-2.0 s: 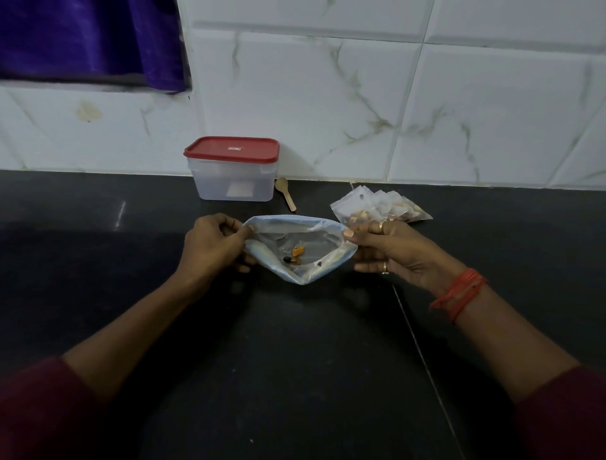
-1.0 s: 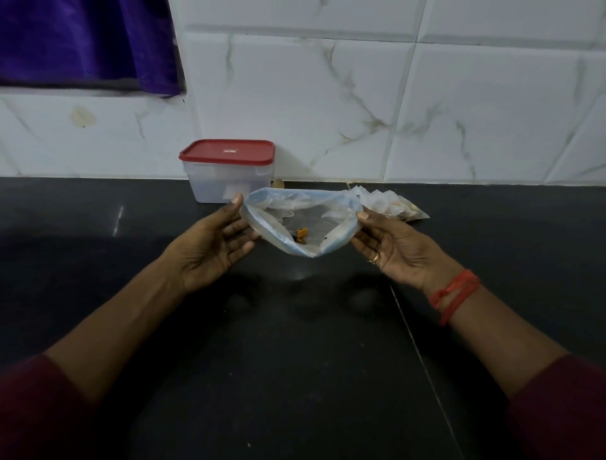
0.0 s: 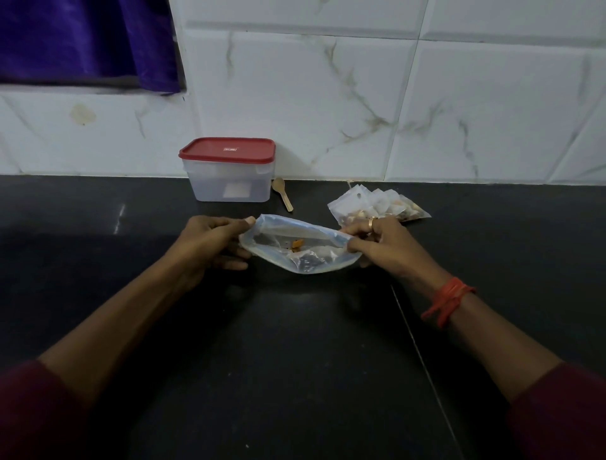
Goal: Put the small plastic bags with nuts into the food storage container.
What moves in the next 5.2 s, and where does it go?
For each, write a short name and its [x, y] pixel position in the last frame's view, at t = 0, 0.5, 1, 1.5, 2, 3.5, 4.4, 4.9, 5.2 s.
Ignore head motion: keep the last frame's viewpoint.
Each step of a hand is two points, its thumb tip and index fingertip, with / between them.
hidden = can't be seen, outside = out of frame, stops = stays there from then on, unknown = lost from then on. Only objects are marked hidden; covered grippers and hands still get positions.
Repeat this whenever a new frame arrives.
large clear zip bag with blue seal: [300, 246] [306, 252] [292, 245] [301, 234] [301, 232] [291, 228] [291, 235] [293, 233] [296, 235]
left hand: [253, 224]/[253, 230] [258, 250]/[255, 245] [251, 233]/[243, 226] [250, 229]/[254, 228] [250, 223]/[254, 225] [235, 216]/[229, 215] [235, 227]/[232, 223] [243, 226]/[241, 221] [252, 232]/[253, 231]
right hand: [343, 246]/[334, 237] [350, 232]/[340, 229] [327, 249]/[337, 233] [344, 231]/[349, 222] [348, 225]/[347, 221] [356, 232]/[356, 228] [333, 249]/[345, 244] [335, 245]/[339, 234] [339, 226]/[341, 226]

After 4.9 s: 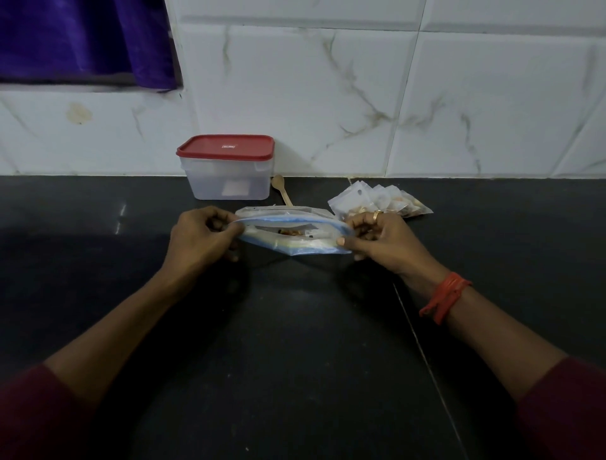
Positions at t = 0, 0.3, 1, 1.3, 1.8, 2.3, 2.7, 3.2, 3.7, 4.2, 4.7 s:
left hand: [242, 224]/[240, 219] [251, 230]/[252, 229] [242, 210]/[252, 207] [238, 204]/[247, 206] [252, 224]/[248, 222] [237, 221]/[236, 213] [239, 224]/[250, 211] [257, 241]/[254, 229] [255, 229]/[248, 225] [253, 247]/[253, 241] [251, 233]/[247, 233]
right hand: [335, 243]/[340, 231] [339, 223]/[341, 223] [341, 227]/[341, 221] [339, 225]/[342, 224] [337, 229]/[343, 230] [360, 221]/[347, 210] [358, 237]/[326, 221] [334, 247]/[326, 238] [340, 243]/[333, 235] [337, 251]/[333, 247] [335, 248]/[351, 245]

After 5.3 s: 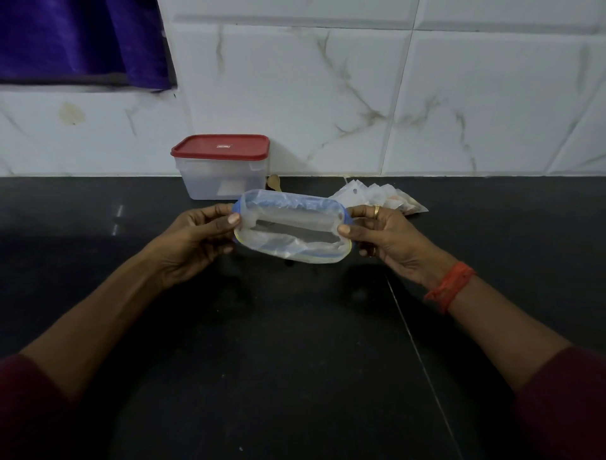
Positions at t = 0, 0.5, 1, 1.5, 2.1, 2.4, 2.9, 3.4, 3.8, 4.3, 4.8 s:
large clear zip bag with blue seal: [292, 227] [293, 228] [287, 271] [299, 262] [297, 268] [295, 261] [281, 271] [301, 267] [302, 268] [291, 263] [300, 268]
left hand: [240, 226]/[249, 218] [247, 226]/[228, 231] [280, 188]/[284, 203] [275, 197]/[273, 208] [234, 300]/[232, 291] [234, 299]/[233, 289] [196, 249]/[202, 229] [257, 321]/[265, 302] [247, 325]/[260, 303] [234, 291]/[247, 286] [239, 291]/[245, 277]
right hand: [340, 230]/[337, 218] [361, 227]/[355, 224] [361, 223]/[352, 223] [380, 219]/[374, 219] [305, 343]/[324, 315] [320, 321]/[335, 309] [341, 273]/[339, 268] [337, 325]/[335, 302] [351, 320]/[332, 300] [362, 302]/[350, 277] [364, 279]/[358, 269]

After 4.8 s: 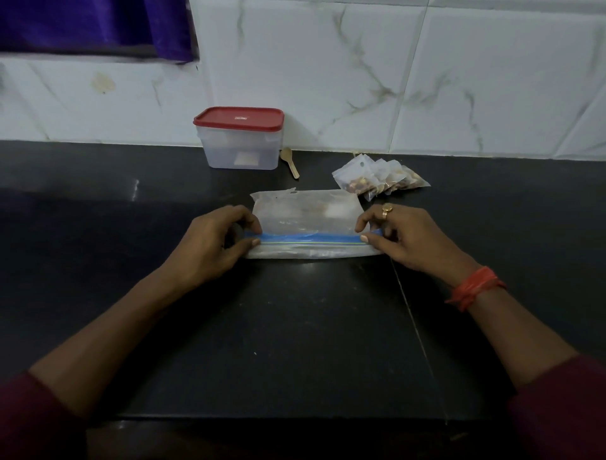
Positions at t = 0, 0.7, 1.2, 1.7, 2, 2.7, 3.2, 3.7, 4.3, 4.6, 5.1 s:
large clear zip bag with blue seal: [308, 225] [307, 226] [308, 230] [308, 233] [310, 231] [309, 227] [331, 159] [348, 137] [346, 144] [330, 143] [330, 143]
left hand: [255, 242]/[259, 230] [248, 236]/[254, 229] [255, 256]/[256, 244] [250, 244]/[255, 227] [258, 250]/[260, 237] [251, 231]/[256, 215] [278, 174]/[276, 165] [296, 134]/[300, 138] [306, 150]/[300, 144] [276, 118]/[273, 99] [196, 118]/[203, 133]
right hand: [363, 238]/[359, 229] [373, 236]/[366, 226] [365, 254]/[358, 240] [367, 237]/[359, 232] [365, 238]/[358, 232] [362, 220]/[362, 219] [386, 153]/[387, 144] [385, 149]/[385, 148] [387, 147]/[376, 145] [343, 123]/[336, 120] [274, 121]/[275, 129]

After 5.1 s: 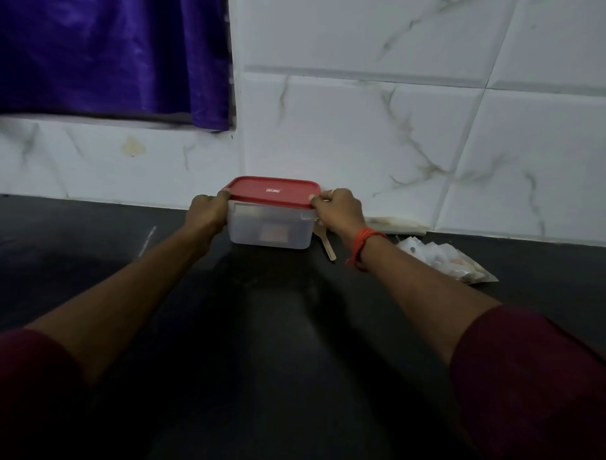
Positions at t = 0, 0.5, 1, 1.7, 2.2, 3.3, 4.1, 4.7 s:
clear plastic food container: [272, 223] [315, 297] [345, 398] [334, 371] [346, 353] [361, 367] stops
red container lid: [273, 191] [316, 241] [352, 333] [376, 334] [526, 257] [504, 390] stops
small plastic bag of nuts: [415, 249] [415, 249] [415, 249] [415, 249] [415, 249] [415, 249] [394, 250] [324, 300]
small plastic bag of nuts: hidden hidden hidden hidden hidden hidden [425, 253] [397, 303]
left hand: [225, 189]/[230, 205] [244, 242]/[252, 265] [275, 373]/[252, 313] [286, 386]/[287, 332] [297, 401]/[292, 301] [361, 248]/[372, 255] [378, 235]/[373, 233] [328, 254]/[333, 257]
right hand: [312, 195]/[311, 204] [388, 249]/[387, 240] [445, 333]/[444, 301] [251, 324]/[275, 318] [561, 135]/[525, 172] [438, 243]/[420, 237] [426, 216]/[417, 216] [426, 264]/[414, 260]

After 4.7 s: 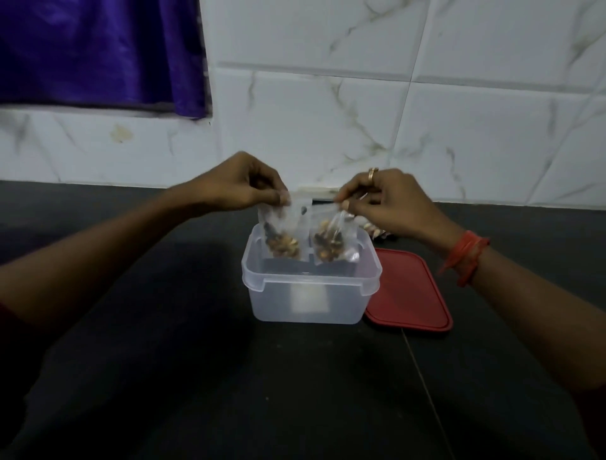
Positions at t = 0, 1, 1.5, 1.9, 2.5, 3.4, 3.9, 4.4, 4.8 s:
small plastic bag of nuts: [283, 231] [281, 281] [281, 281] [281, 281] hidden hidden hidden hidden hidden
small plastic bag of nuts: [333, 235] [326, 268] [326, 268] [326, 268] [326, 268] hidden hidden hidden hidden
small plastic bag of nuts: [379, 217] [379, 217] [378, 220] [369, 214] [301, 225] [286, 256] stops
small plastic bag of nuts: [394, 220] [394, 220] [393, 220] [394, 208] [342, 221] [329, 265] [329, 265] [329, 265] hidden
small plastic bag of nuts: [406, 221] [406, 221] [406, 221] [406, 221] [406, 221] [406, 221] [391, 218] [338, 216] [328, 261]
left hand: [285, 202]/[288, 204] [349, 206]/[350, 202] [359, 218]/[362, 211] [354, 201]/[352, 203] [298, 198]/[301, 202] [276, 200]/[283, 207] unknown
right hand: [347, 205]/[338, 203] [399, 202]/[390, 201] [387, 203]/[378, 201] [393, 181]/[380, 182] [362, 186]/[346, 180] [404, 204]/[403, 209] [386, 209]/[395, 209] [349, 194]/[349, 188] [334, 255]/[332, 238]

